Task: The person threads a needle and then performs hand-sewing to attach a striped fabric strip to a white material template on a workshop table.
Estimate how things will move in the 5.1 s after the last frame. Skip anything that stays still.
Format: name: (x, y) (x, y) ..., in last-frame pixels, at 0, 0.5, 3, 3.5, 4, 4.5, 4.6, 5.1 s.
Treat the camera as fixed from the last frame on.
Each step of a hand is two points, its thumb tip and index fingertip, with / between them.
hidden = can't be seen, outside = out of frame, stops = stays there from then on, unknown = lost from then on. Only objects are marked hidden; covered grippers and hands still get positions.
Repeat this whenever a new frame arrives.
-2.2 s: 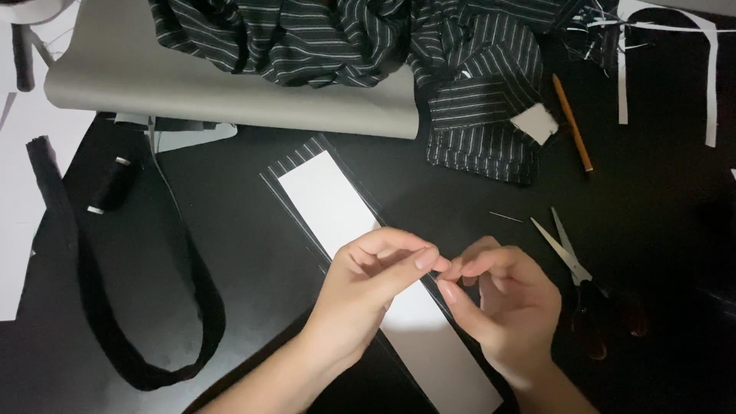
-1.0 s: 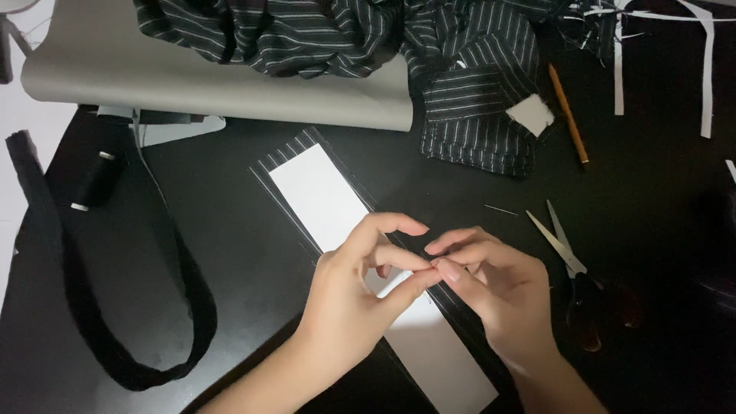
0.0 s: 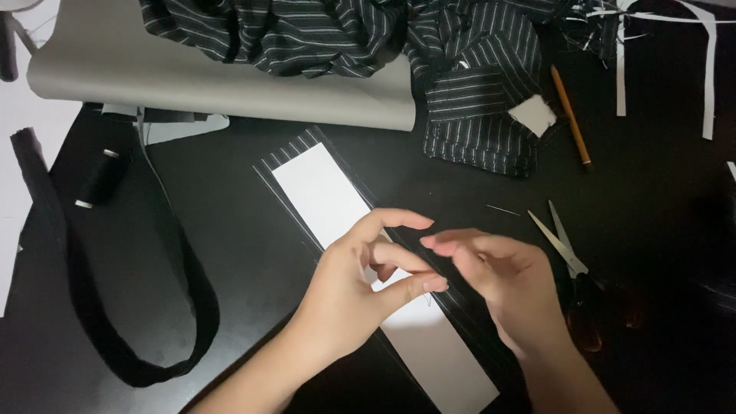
thin black thread: (430, 293) (431, 288) (326, 266) (462, 269) (443, 255) (445, 258) (443, 261) (444, 243)
left hand: (443, 284)/(430, 228) (442, 282)/(432, 229) (277, 248)/(291, 209) (459, 273)/(466, 273) (439, 255)/(441, 268) (437, 260)/(439, 265) (435, 259)/(441, 262) (430, 262)/(436, 261)
right hand: (454, 250)/(435, 253) (447, 261)/(434, 267) (557, 286)/(557, 294) (463, 263)/(454, 278) (479, 237)/(478, 239) (456, 255)/(454, 261) (455, 262)/(450, 266) (450, 244)/(447, 240)

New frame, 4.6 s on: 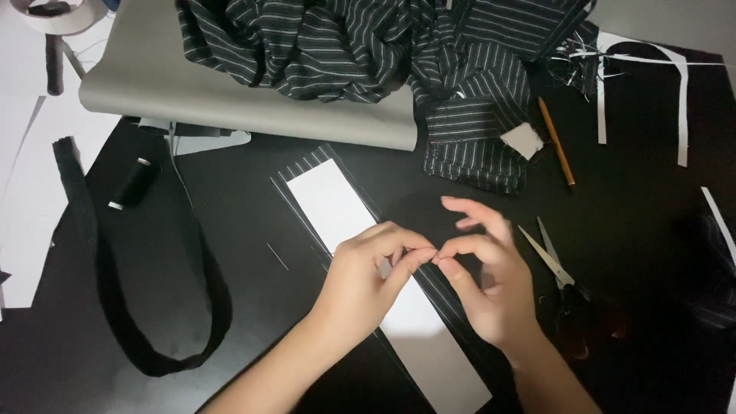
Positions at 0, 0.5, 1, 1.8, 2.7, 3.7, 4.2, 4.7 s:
striped fabric strip with white template: (400, 299) (400, 299) (400, 299) (400, 299) (400, 299) (400, 299) (395, 313) (393, 312)
thin black thread: (435, 256) (436, 242) (433, 253) (427, 239) hidden hidden hidden hidden
left hand: (428, 253)/(433, 257) (424, 257)/(429, 257) (423, 248)/(430, 254) (408, 232)/(416, 238) outside outside outside/(449, 386) outside/(455, 379)
right hand: (445, 258)/(441, 262) (442, 243)/(439, 239) (432, 253)/(447, 265) (451, 251)/(464, 244) (441, 259)/(452, 275) unknown

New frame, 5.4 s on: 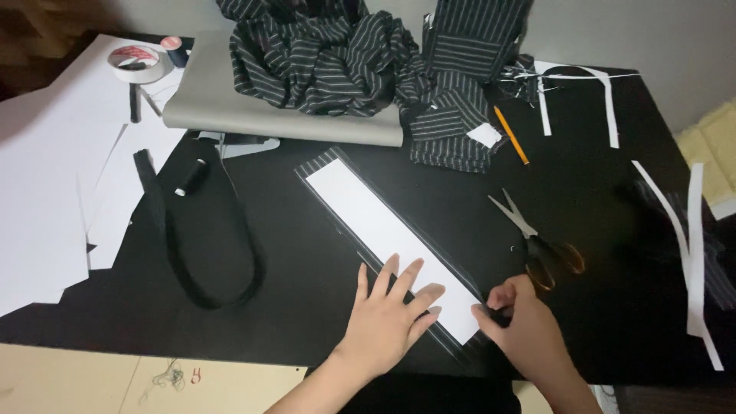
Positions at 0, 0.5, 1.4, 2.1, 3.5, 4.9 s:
striped fabric strip with white template: (391, 247) (390, 239) (535, 118) (381, 181) (435, 195) (424, 208)
left hand: (435, 314)/(441, 292) (439, 286)/(447, 278) outside (272, 75)/(257, 54) (392, 155)/(405, 122) (412, 160)/(422, 157)
right hand: (474, 313)/(498, 299) (486, 295)/(509, 282) outside (505, 275)/(543, 259) unknown

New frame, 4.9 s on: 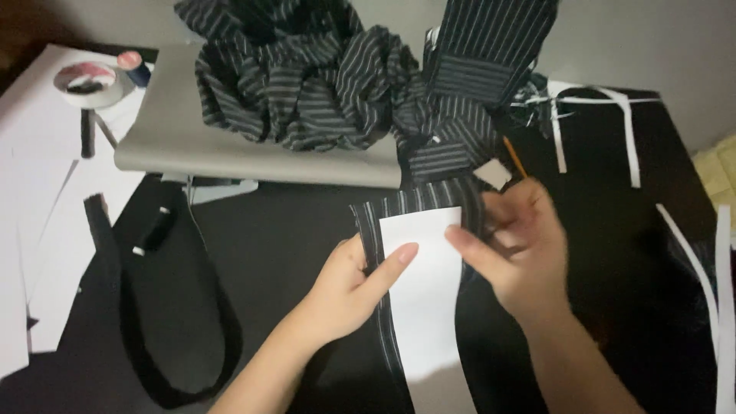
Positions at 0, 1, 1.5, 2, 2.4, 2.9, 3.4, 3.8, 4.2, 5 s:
striped fabric strip with white template: (422, 293) (473, 232) (475, 245) (491, 255) (513, 247) (482, 253) (467, 256) (475, 259) (474, 259) (451, 234)
left hand: (408, 252)/(421, 241) (472, 185)/(461, 195) (489, 179)/(487, 172) (499, 204)/(521, 184) (484, 207)/(519, 196) (521, 209)/(491, 208) (504, 202)/(498, 192) (507, 199)/(503, 193) (520, 201)/(511, 189) (476, 170)/(466, 168)
right hand: (448, 243)/(501, 227) (523, 189)/(628, 188) (518, 190)/(630, 191) (526, 221)/(641, 189) (617, 162)/(646, 181) (516, 207)/(629, 189) (512, 207)/(621, 189) (523, 203)/(636, 188) (509, 205)/(625, 187) (544, 164)/(484, 162)

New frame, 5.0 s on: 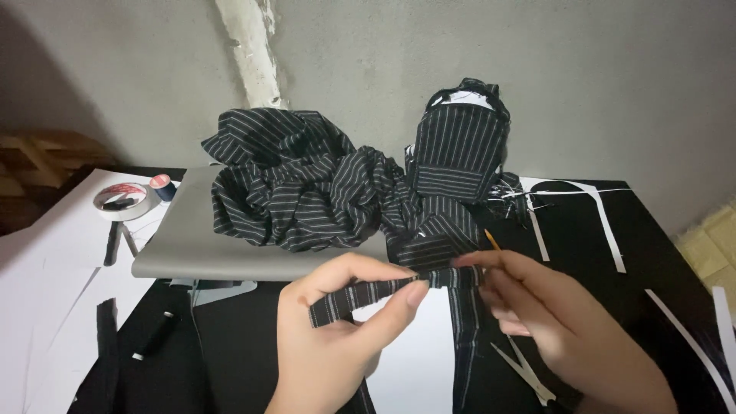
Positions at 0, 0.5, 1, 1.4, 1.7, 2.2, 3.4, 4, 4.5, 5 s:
striped fabric strip with white template: (416, 339) (441, 364) (437, 368) (438, 372) (433, 368) (436, 368) (423, 362) (426, 366) (421, 371) (410, 378)
left hand: (422, 287)/(414, 285) (455, 332)/(448, 316) (455, 319)/(448, 310) (451, 319)/(449, 303) (453, 313)/(452, 301) (457, 315)/(455, 307) (438, 303)/(435, 288) (437, 328)/(448, 308) (434, 345)/(448, 309) (408, 410)/(445, 309)
right hand: (495, 270)/(449, 266) (600, 274)/(572, 281) (488, 314)/(575, 300) (484, 319)/(564, 302) (517, 301)/(568, 298) (571, 248)/(566, 272) (476, 323)/(474, 325) (475, 318)/(471, 320) (470, 316)/(469, 324) (455, 320)/(457, 332)

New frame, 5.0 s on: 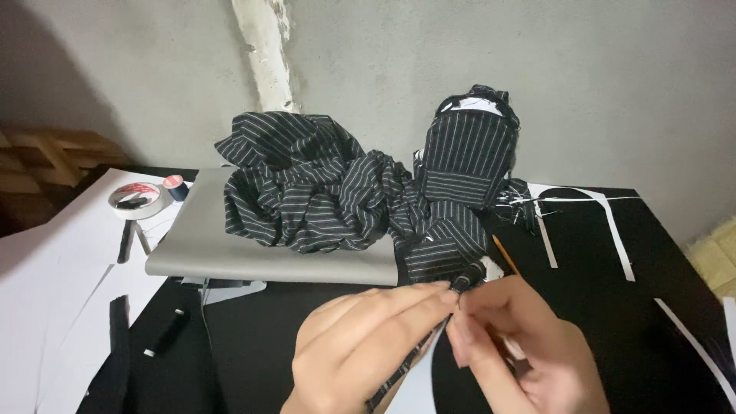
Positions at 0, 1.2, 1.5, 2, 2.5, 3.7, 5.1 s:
striped fabric strip with white template: (422, 366) (367, 346) (316, 306) (366, 356) (407, 344) (416, 375) (423, 374)
sewing needle: (458, 304) (440, 310) hidden hidden hidden hidden hidden
left hand: (422, 391)/(455, 303) (373, 269)/(392, 259) (261, 215)/(258, 208) (391, 308)/(405, 318) (443, 332)/(454, 333) (456, 339)/(458, 332) (463, 329)/(470, 319)
right hand: (463, 319)/(465, 331) (442, 331)/(424, 315) (459, 332)/(430, 287) (515, 302)/(496, 279) (464, 319)/(470, 328) outside/(729, 257) (499, 321)/(494, 309)

